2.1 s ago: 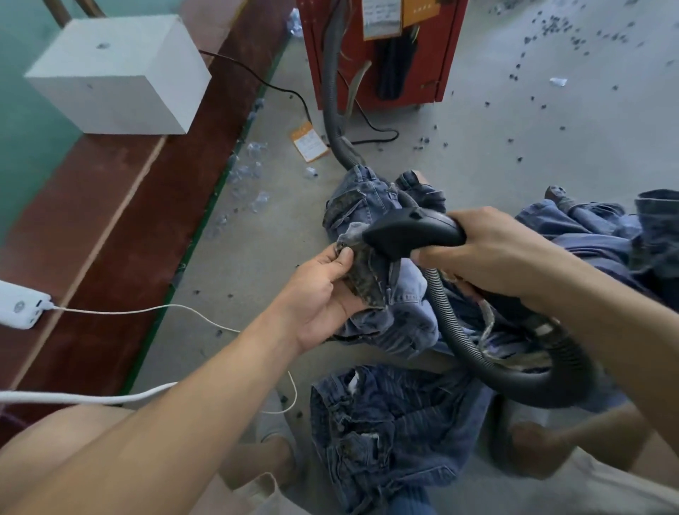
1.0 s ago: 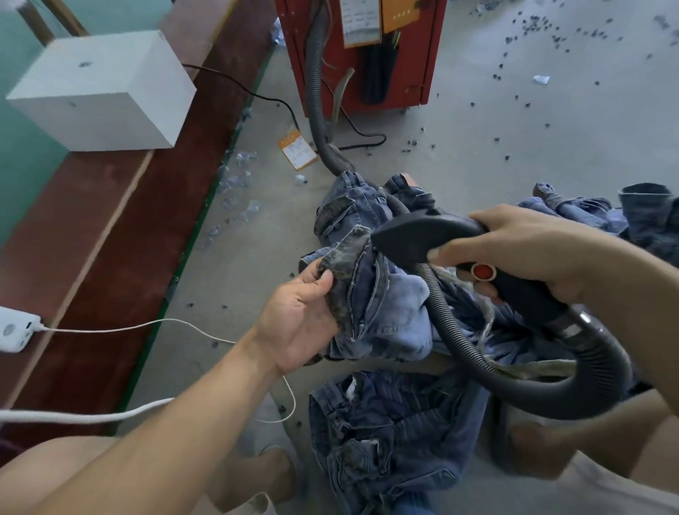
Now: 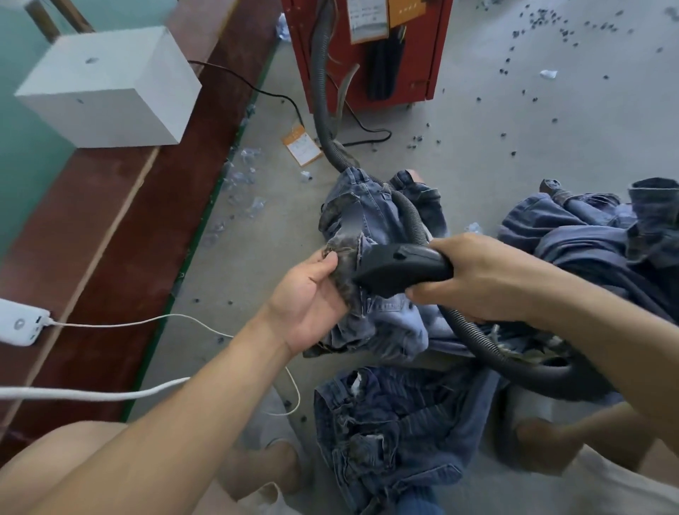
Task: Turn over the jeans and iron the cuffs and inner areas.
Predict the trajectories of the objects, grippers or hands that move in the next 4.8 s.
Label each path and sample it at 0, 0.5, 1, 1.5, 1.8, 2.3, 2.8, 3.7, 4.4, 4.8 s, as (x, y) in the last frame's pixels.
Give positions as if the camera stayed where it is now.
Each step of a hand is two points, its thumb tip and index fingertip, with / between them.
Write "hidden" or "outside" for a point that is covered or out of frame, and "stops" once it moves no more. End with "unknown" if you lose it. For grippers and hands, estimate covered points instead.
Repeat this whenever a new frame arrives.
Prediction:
black handheld nozzle with hose: (405, 265) (405, 262) (395, 255) (443, 228) (423, 293) (415, 260) (399, 284) (402, 232) (417, 219) (437, 230)
blue jeans with camouflage pocket flaps: (380, 313) (386, 313) (384, 311) (374, 329) (361, 324) (364, 321) (363, 323) (390, 335) (391, 318) (389, 313)
left hand: (337, 258)/(361, 243) (340, 255)/(365, 241) (341, 259)/(364, 249) (364, 302)/(318, 278) (308, 274)/(307, 275) (311, 284)/(328, 279) (320, 282)/(336, 270) (356, 279)/(391, 271) (394, 292)/(404, 306) (379, 282)/(401, 301)
right hand: (410, 290)/(426, 286) (406, 287)/(421, 281) (397, 283)/(410, 277) (440, 253)/(457, 251) (431, 311)/(435, 291) (419, 285)/(423, 264) (405, 301)/(403, 279) (369, 262)/(403, 277) (411, 271)/(421, 258) (425, 283)/(429, 262)

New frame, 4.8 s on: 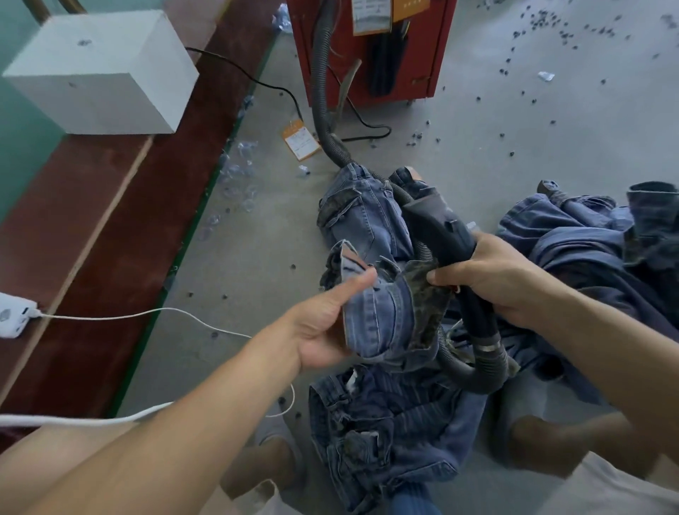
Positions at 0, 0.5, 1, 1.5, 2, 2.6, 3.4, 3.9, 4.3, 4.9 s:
black handheld nozzle with hose: (441, 227) (452, 239) (452, 224) (464, 203) (454, 228) (443, 243) (430, 222) (459, 184) (460, 277) (435, 247)
blue jeans with camouflage pocket flaps: (390, 310) (369, 297) (384, 288) (391, 286) (391, 300) (376, 300) (366, 290) (367, 290) (360, 294) (357, 298)
left hand: (382, 278)/(403, 298) (325, 247)/(362, 249) (364, 280)/(381, 258) (373, 287)/(389, 263) (357, 296)/(374, 267) (319, 229)/(361, 244) (325, 239)/(365, 238) (326, 238)/(368, 242) (309, 241)/(339, 238) (286, 250)/(323, 244)
right hand: (427, 280)/(432, 259) (450, 273)/(462, 252) (445, 249)/(467, 254) (459, 220)/(471, 228) (455, 252)/(469, 254) (441, 269)/(449, 260) (426, 246)/(440, 245) (451, 204)/(461, 200) (470, 294)/(461, 270) (443, 274)/(435, 245)

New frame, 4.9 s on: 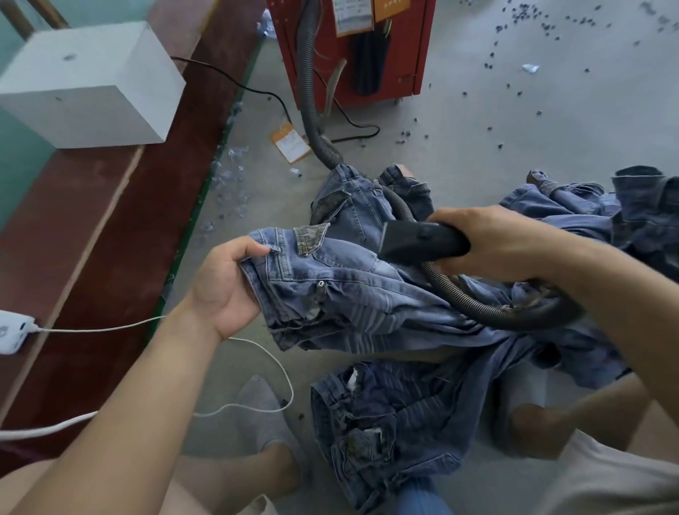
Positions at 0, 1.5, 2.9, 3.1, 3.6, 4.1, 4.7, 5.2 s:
black handheld nozzle with hose: (424, 241) (395, 274) (393, 288) (415, 228) (419, 241) (374, 251) (402, 212) (406, 197)
blue jeans with camouflage pocket flaps: (350, 295) (362, 328) (371, 326) (363, 316) (351, 294) (367, 306) (377, 278) (362, 284)
left hand: (277, 252)/(314, 244) (335, 311)/(333, 309) (346, 283)/(368, 291) (329, 261)/(360, 282) (279, 221)/(314, 227) (297, 219)/(353, 234) (353, 314)/(352, 317) (327, 270)/(335, 280)
right hand: (433, 267)/(424, 239) (412, 291)/(397, 272) (412, 308)/(393, 284) (417, 252)/(414, 228) (421, 271)/(411, 235) (379, 274)/(370, 245) (402, 243)/(407, 229) (403, 226)/(410, 213)

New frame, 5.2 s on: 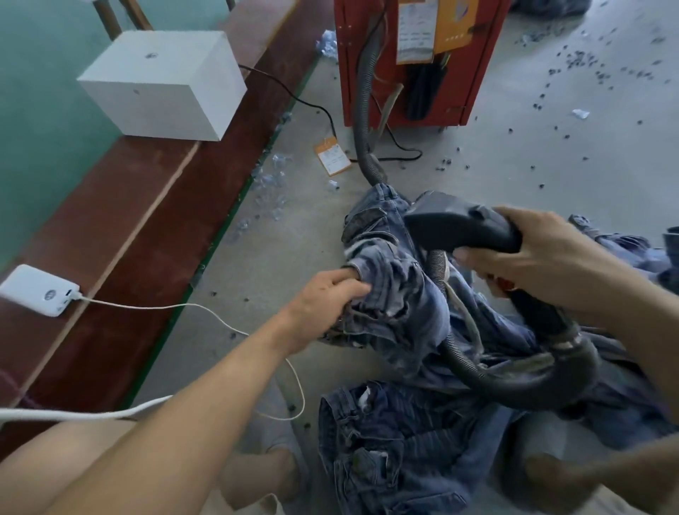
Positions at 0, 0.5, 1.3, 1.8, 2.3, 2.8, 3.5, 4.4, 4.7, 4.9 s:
black handheld nozzle with hose: (463, 225) (443, 246) (439, 296) (425, 303) (430, 301) (411, 309) (441, 269) (453, 317) (432, 330) (413, 299)
blue jeans with camouflage pocket flaps: (399, 303) (406, 320) (403, 330) (401, 340) (393, 332) (397, 344) (392, 327) (379, 323) (376, 308) (366, 314)
left hand: (368, 284)/(372, 295) (373, 264)/(405, 273) (344, 229)/(410, 254) (378, 237)/(408, 262) (360, 238)/(396, 260) (358, 238)/(407, 272) (328, 242)/(367, 254) (341, 315)/(346, 300) (342, 312)/(361, 278) (333, 314)/(352, 281)
right hand: (456, 253)/(465, 242) (439, 278)/(437, 244) (446, 318)/(430, 291) (432, 325)/(418, 296) (440, 323)/(423, 296) (420, 334)/(402, 303) (443, 292)/(438, 264) (463, 330)/(447, 305) (445, 333)/(429, 316) (424, 320)/(408, 290)

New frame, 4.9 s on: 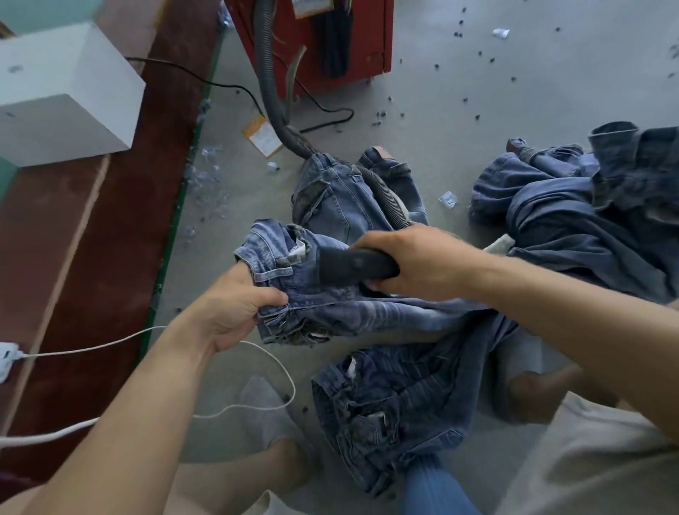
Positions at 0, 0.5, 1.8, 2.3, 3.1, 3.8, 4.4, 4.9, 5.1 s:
black handheld nozzle with hose: (359, 265) (362, 274) (359, 246) (370, 251) (374, 215) (406, 168) (401, 179) (419, 192) (400, 224)
blue jeans with camouflage pocket flaps: (320, 292) (316, 290) (375, 315) (376, 318) (377, 312) (380, 307) (363, 299) stops
left hand: (286, 301)/(298, 262) (290, 292)/(301, 252) (301, 240)/(346, 254) (307, 241)/(352, 258) (365, 304)/(364, 259) (365, 257)/(362, 254) (342, 248)/(352, 244) (332, 258)/(345, 243) (330, 256)/(341, 244)
right hand: (373, 283)/(352, 258) (379, 286)/(360, 265) (366, 272)/(346, 234) (376, 272)/(367, 246) (381, 260)/(394, 235) (401, 204)/(418, 185) (396, 191)/(404, 191) (421, 218)/(433, 217) (411, 249)/(417, 237)

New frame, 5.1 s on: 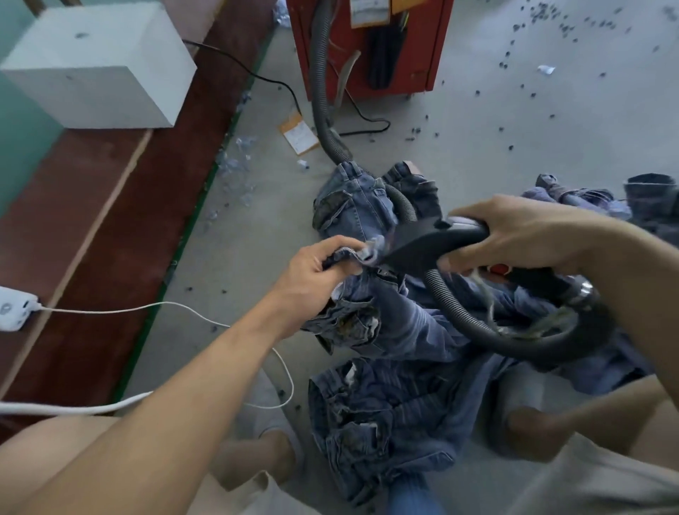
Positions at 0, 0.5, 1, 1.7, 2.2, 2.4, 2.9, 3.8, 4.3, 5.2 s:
black handheld nozzle with hose: (433, 240) (405, 266) (402, 256) (420, 201) (422, 196) (432, 186) (431, 184) (451, 195) (462, 199) (446, 202)
blue jeans with camouflage pocket flaps: (384, 310) (383, 316) (383, 312) (395, 301) (410, 310) (408, 315) (414, 307) (408, 317) (404, 315) (416, 307)
left hand: (355, 261)/(370, 250) (343, 236)/(356, 238) (339, 234)/(359, 238) (362, 238)/(377, 239) (413, 270)/(413, 272) (402, 282)/(402, 271) (407, 276)/(401, 289) (401, 252)/(414, 264) (395, 245)/(396, 267) (397, 243)/(412, 258)
right hand: (440, 266)/(448, 255) (405, 294)/(418, 275) (399, 282)/(410, 258) (410, 249)/(423, 233) (422, 245)/(437, 237) (422, 235)/(435, 224) (426, 237)/(438, 225) (447, 219)/(455, 211) (457, 226)/(468, 217) (435, 243)/(454, 226)

